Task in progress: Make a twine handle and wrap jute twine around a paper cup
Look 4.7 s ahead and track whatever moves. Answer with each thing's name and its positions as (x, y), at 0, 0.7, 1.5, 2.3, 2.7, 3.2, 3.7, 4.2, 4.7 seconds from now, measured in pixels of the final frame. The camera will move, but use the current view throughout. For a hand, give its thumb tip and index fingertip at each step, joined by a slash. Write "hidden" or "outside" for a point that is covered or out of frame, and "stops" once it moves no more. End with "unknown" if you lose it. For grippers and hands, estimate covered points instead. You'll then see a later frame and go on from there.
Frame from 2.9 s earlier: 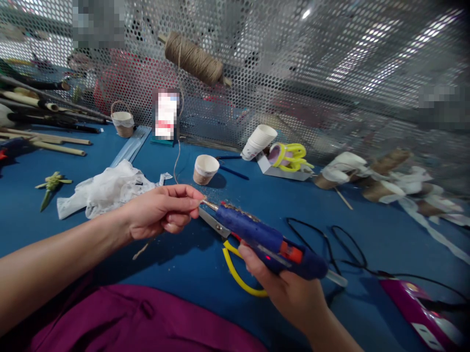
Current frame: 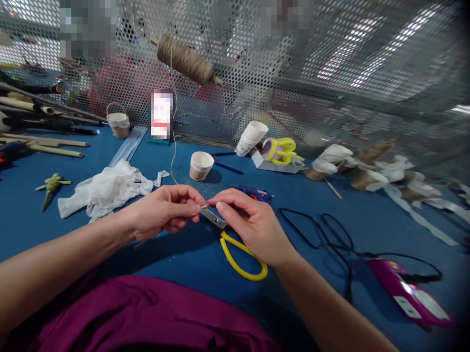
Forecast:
right hand: (218, 204)/(208, 207) (215, 205)/(206, 205) (214, 203)/(205, 203) (216, 208)/(205, 206) (216, 207)/(207, 209) (215, 207)/(208, 211) (213, 213)/(210, 212) (209, 213)/(207, 213) (214, 205)/(216, 208)

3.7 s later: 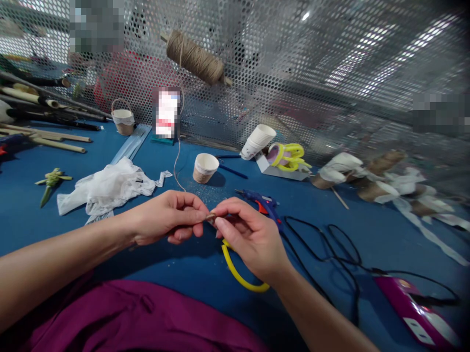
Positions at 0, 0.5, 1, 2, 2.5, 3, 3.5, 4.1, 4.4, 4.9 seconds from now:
left hand: (211, 216)/(205, 219) (212, 215)/(205, 217) (209, 221)/(204, 217) (206, 219)/(200, 228) (202, 220)/(199, 222) (204, 218)/(201, 221) (203, 218)/(198, 226) (198, 216)/(196, 222) (202, 218)/(198, 230) (205, 214)/(199, 226)
right hand: (218, 221)/(214, 219) (213, 219)/(211, 220) (219, 212)/(220, 215) (219, 211)/(222, 223) (215, 208)/(216, 214) (221, 207)/(221, 213) (218, 206)/(221, 219) (215, 205)/(216, 217) (219, 208)/(226, 227) (228, 198)/(216, 205)

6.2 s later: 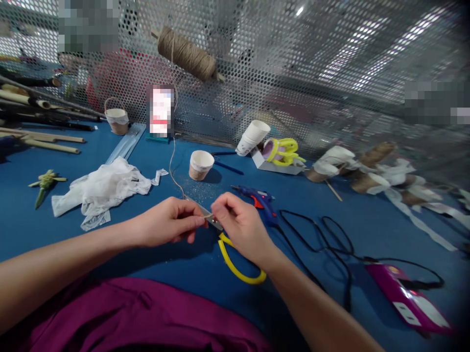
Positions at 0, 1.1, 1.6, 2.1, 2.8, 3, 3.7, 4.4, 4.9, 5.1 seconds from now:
blue hot glue gun: (259, 199) (259, 199) (262, 199) (282, 193) (257, 228) stops
piece of jute twine: (208, 216) (205, 203) (200, 195) (193, 187) (196, 191) stops
left hand: (206, 220)/(200, 231) (204, 210)/(196, 210) (202, 203)/(190, 203) (197, 191)/(184, 199) (198, 194)/(188, 199) stops
right hand: (213, 200)/(216, 216) (269, 184)/(273, 191) (263, 209)/(268, 210) (260, 202)/(255, 205) (233, 241)/(227, 235) (233, 241)/(226, 235) (236, 242)/(224, 235) (235, 242)/(225, 235) (236, 242)/(224, 237) (239, 242)/(225, 237)

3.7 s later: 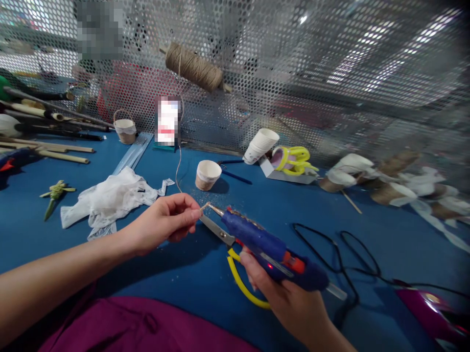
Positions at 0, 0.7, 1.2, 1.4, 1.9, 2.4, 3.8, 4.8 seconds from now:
right hand: (247, 263)/(234, 254) (246, 263)/(234, 254) (247, 265)/(233, 256) (250, 264)/(234, 255) (249, 258)/(240, 263) (249, 258)/(241, 268) (251, 251)/(239, 262) (250, 263)/(235, 256)

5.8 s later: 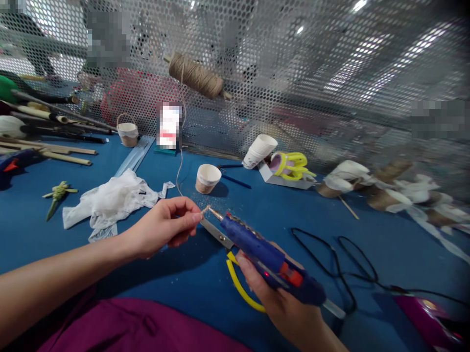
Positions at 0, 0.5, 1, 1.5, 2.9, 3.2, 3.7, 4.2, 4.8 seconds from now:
blue hot glue gun: (266, 258) (272, 257) (281, 248) (278, 248) (280, 216) (274, 208) (266, 210) stops
left hand: (205, 214)/(196, 220) (207, 215)/(195, 220) (205, 213)/(199, 223) (203, 211)/(198, 222) (201, 212)/(197, 221) (202, 212)/(196, 222) (202, 219)/(197, 224) stops
right hand: (244, 259)/(236, 265) (253, 258)/(238, 262) (251, 254)/(245, 263) (249, 255)/(245, 264) (260, 221)/(255, 226) (261, 210)/(264, 219) (265, 213)/(271, 220) (248, 212)/(251, 221) (229, 218)/(228, 218)

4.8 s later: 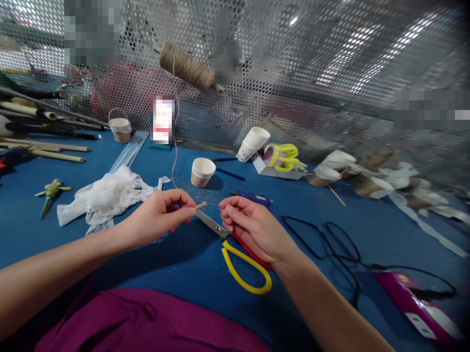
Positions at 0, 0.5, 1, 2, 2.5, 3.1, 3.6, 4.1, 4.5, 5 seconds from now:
right hand: (224, 207)/(222, 207) (228, 202)/(235, 220) (233, 203)/(236, 221) unknown

